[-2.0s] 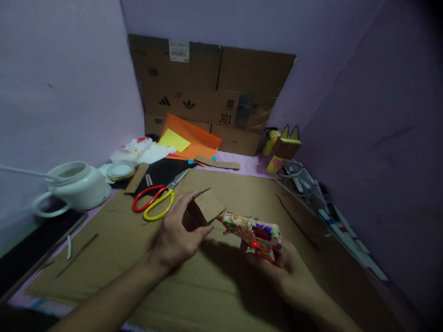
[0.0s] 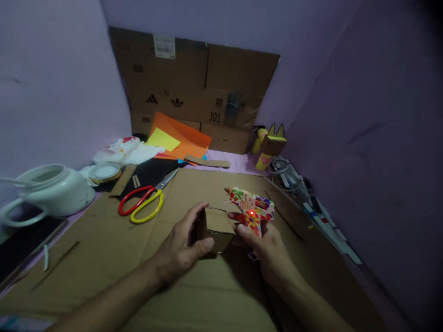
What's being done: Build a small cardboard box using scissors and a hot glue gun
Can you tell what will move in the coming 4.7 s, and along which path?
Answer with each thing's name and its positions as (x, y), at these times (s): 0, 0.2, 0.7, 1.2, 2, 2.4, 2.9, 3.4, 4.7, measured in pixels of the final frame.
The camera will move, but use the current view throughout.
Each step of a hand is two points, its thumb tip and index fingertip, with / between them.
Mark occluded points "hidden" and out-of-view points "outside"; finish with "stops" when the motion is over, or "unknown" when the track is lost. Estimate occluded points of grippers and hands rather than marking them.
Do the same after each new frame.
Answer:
small brown cardboard box: (217, 229) (216, 229) (196, 208) (197, 209) (197, 210) (198, 210) stops
floral patterned hot glue gun: (251, 207) (253, 205) (248, 224) (244, 230) (246, 233) (246, 233) (246, 234) stops
left hand: (212, 240)/(209, 205) (217, 249)/(207, 202) (200, 221)/(182, 186) (202, 222)/(183, 187) (202, 224)/(185, 188) (201, 225)/(187, 189) (200, 224)/(188, 188) (200, 225)/(190, 190) (201, 225)/(192, 190)
right hand: (238, 224)/(235, 213) (236, 225)/(232, 212) (238, 245)/(231, 237) (233, 247)/(226, 237) (236, 248)/(228, 226) (237, 250)/(231, 241) (237, 249)/(229, 230) (238, 250)/(227, 226) (238, 249)/(248, 257)

